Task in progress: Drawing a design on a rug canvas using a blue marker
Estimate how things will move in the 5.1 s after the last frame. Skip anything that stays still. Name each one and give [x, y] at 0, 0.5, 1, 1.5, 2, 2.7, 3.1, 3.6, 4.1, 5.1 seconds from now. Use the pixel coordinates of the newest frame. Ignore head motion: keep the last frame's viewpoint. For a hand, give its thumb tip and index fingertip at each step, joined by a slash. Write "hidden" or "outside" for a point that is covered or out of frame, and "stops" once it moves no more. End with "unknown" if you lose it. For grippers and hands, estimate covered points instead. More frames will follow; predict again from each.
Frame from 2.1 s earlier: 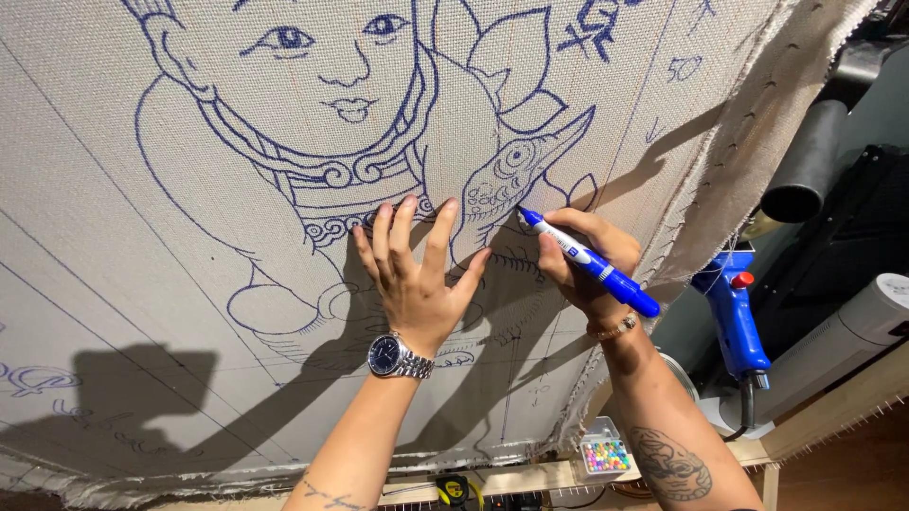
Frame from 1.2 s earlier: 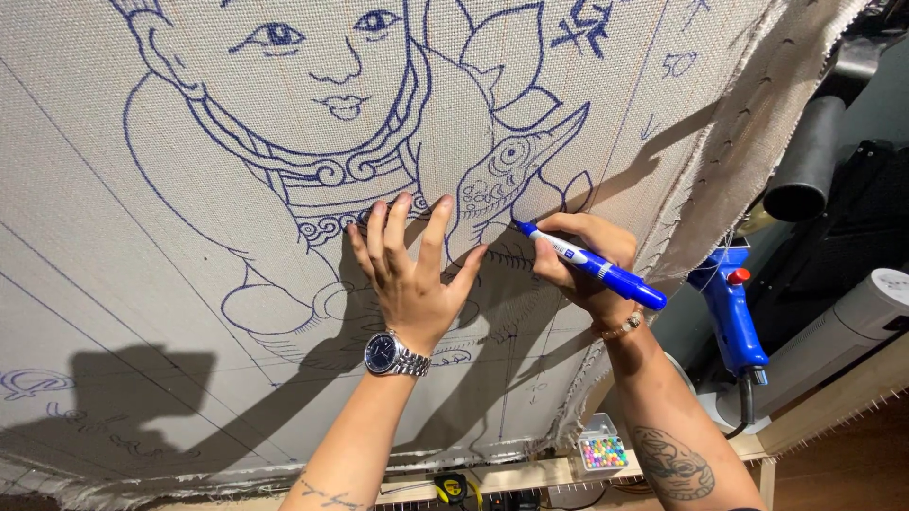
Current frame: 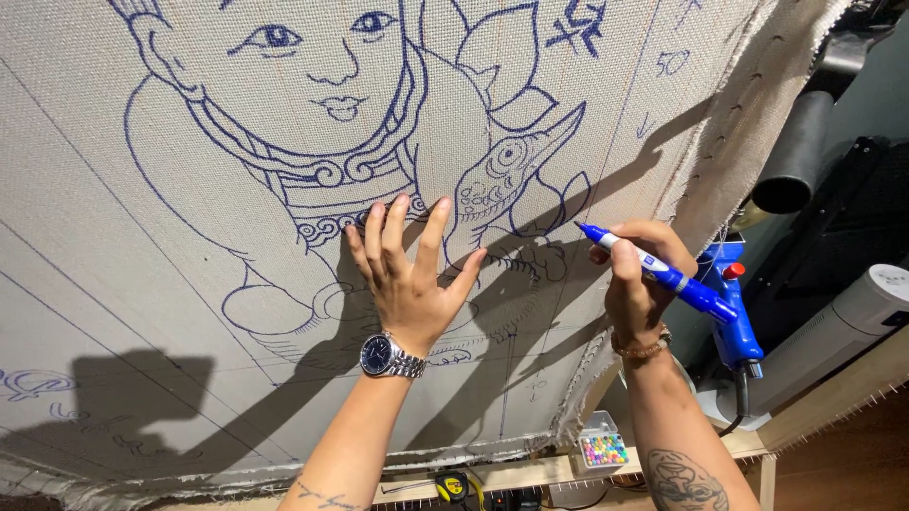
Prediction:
blue and white marker: [656, 268] [588, 289] [586, 283] [589, 284] [592, 277] [597, 282] [645, 303] [645, 331] [612, 358] [599, 384]
left hand: [483, 251]/[446, 203] [483, 254]/[447, 202] [483, 253]/[446, 201] [483, 251]/[445, 202] [483, 252]/[446, 201] [484, 253]/[445, 202] [481, 255]/[444, 202] [437, 282]/[398, 240] [370, 303]/[311, 273] [394, 347]/[387, 361]
right hand: [615, 245]/[609, 234] [535, 261]/[544, 244] [538, 252]/[543, 239] [543, 252]/[550, 241] [551, 246]/[559, 233] [554, 250]/[562, 239] [604, 269]/[605, 258] [612, 301]/[615, 286] [575, 331]/[575, 319] [558, 357]/[572, 346]

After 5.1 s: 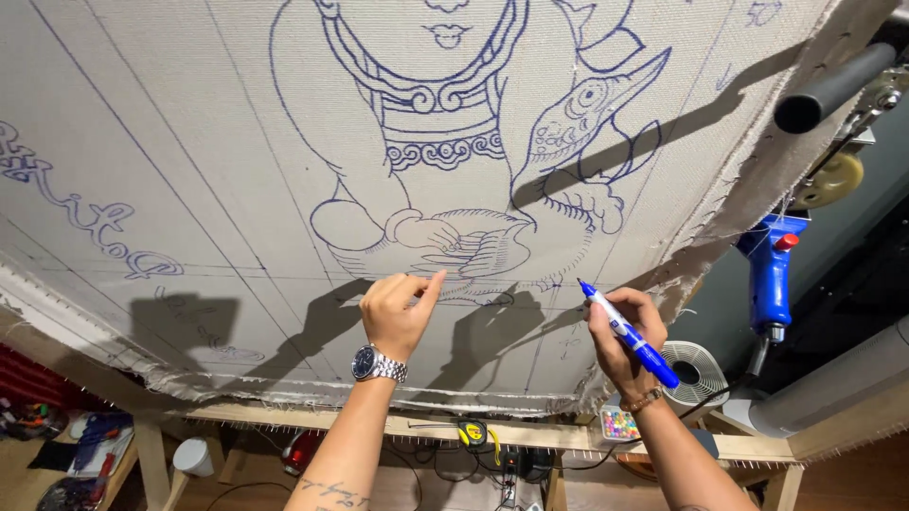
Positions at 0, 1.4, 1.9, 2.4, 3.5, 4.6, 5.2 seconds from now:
blue and white marker: [629, 334] [496, 324] [510, 328] [475, 339] [388, 318] [355, 281] [357, 277]
left hand: [441, 276]/[433, 287] [342, 261]/[276, 222] [342, 267]/[313, 240] [276, 266]/[281, 261] [307, 262]/[247, 213] stops
right hand: [593, 305]/[608, 297] [464, 307]/[465, 293] [481, 314]/[481, 300] [446, 324]/[449, 309] [361, 304]/[363, 288] [336, 283]/[330, 265] [338, 281]/[334, 256]

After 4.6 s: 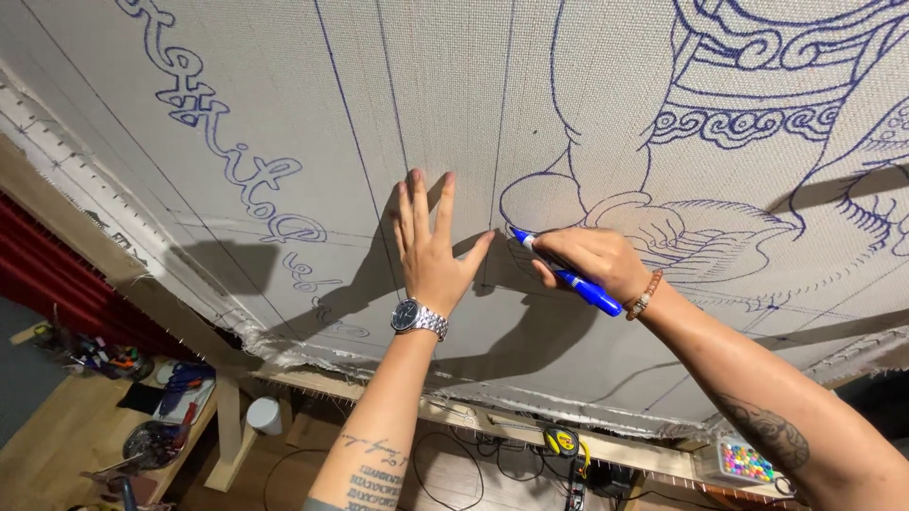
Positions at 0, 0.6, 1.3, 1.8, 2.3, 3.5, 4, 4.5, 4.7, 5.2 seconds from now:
blue and white marker: [565, 270] [564, 264] [563, 268] [586, 298] [574, 288] [547, 320] [551, 318] [563, 319] [557, 330] [548, 333]
left hand: [492, 233]/[450, 176] [494, 234]/[452, 177] [494, 231]/[450, 177] [493, 232]/[451, 175] [505, 232]/[489, 180] [490, 260]/[471, 222] [479, 271]/[457, 234] [471, 280]/[449, 240] [477, 287]/[455, 243] [480, 293]/[456, 254]
right hand: [539, 269]/[537, 248] [538, 266]/[537, 238] [536, 269]/[536, 242] [548, 292]/[550, 275] [552, 268]/[556, 251] [521, 289]/[531, 277] [522, 287]/[533, 274] [532, 287]/[542, 278] [524, 298]/[534, 290] [516, 304]/[522, 298]

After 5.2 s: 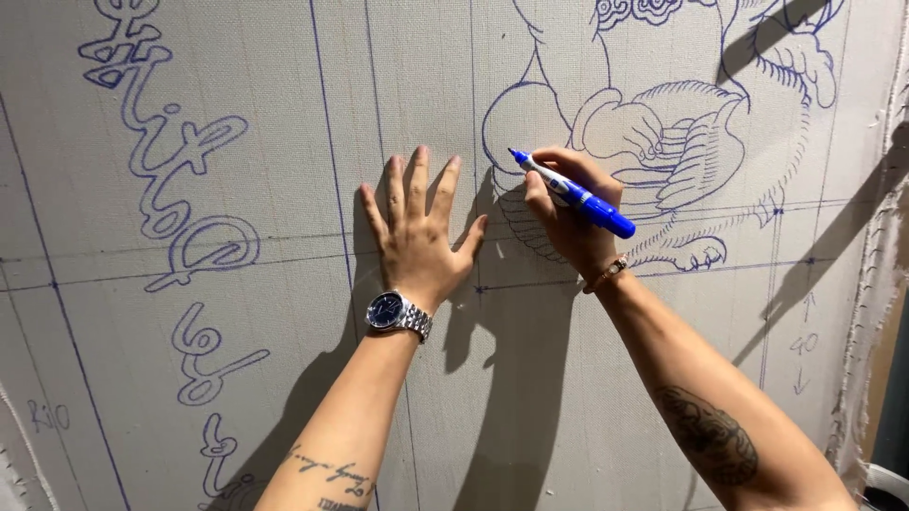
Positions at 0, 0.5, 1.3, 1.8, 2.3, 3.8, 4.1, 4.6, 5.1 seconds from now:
blue and white marker: [572, 192] [557, 205] [547, 203] [552, 210] [581, 243] [541, 237] [544, 241] [554, 240] [564, 239]
right hand: [531, 171]/[536, 154] [518, 188]/[527, 168] [511, 186]/[517, 170] [512, 192]/[517, 181] [544, 218]/[551, 209] [512, 215]/[517, 198] [514, 218]/[520, 201] [525, 217]/[531, 202] [537, 214]/[542, 202]

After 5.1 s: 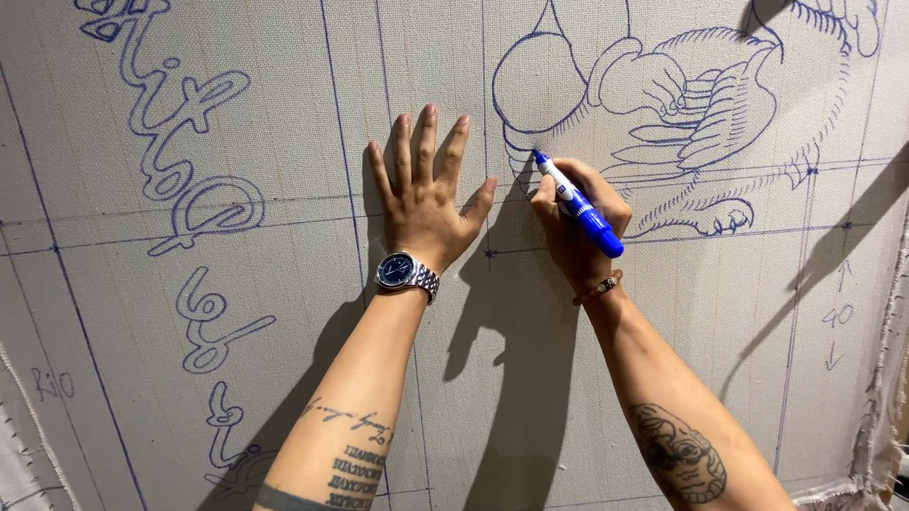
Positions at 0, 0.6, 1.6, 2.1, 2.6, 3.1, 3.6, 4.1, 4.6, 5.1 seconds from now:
blue and white marker: [578, 203] [603, 199] [552, 191] [558, 201] [567, 207] [581, 208] [588, 209] [581, 211] [561, 203] [565, 211]
right hand: [548, 177]/[553, 162] [571, 166]/[578, 154] [518, 168]/[521, 153] [520, 179]/[527, 164] [531, 184]/[537, 170] [548, 182]/[553, 173] [556, 187]/[563, 174] [550, 186]/[553, 176] [528, 185]/[534, 172] [529, 193]/[534, 181]

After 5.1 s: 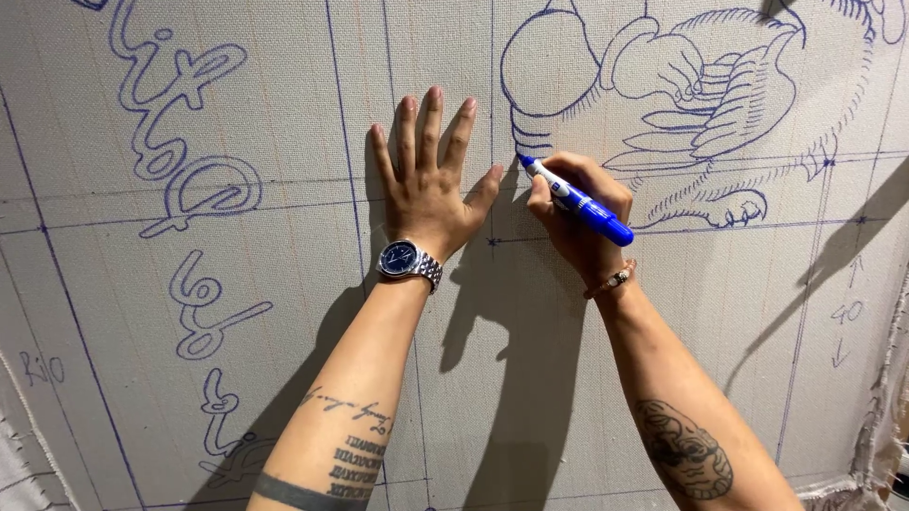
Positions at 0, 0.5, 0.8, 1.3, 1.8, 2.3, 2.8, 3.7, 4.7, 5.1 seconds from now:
blue and white marker: [575, 199] [585, 205] [593, 207] [600, 211] [589, 235] [567, 212] [569, 217] [596, 221] [575, 225] [584, 231]
left hand: [500, 167]/[468, 99] [501, 167]/[469, 101] [501, 168]/[469, 102] [499, 173]/[468, 107] [504, 210]/[470, 140] [509, 224]/[485, 158] stops
right hand: [538, 179]/[544, 167] [551, 183]/[554, 171] [561, 183]/[562, 172] [569, 187]/[575, 175] [557, 206]/[568, 191] [532, 188]/[543, 171] [532, 192]/[539, 178] [562, 192]/[570, 181] [539, 200]/[547, 185] [549, 206]/[556, 194]

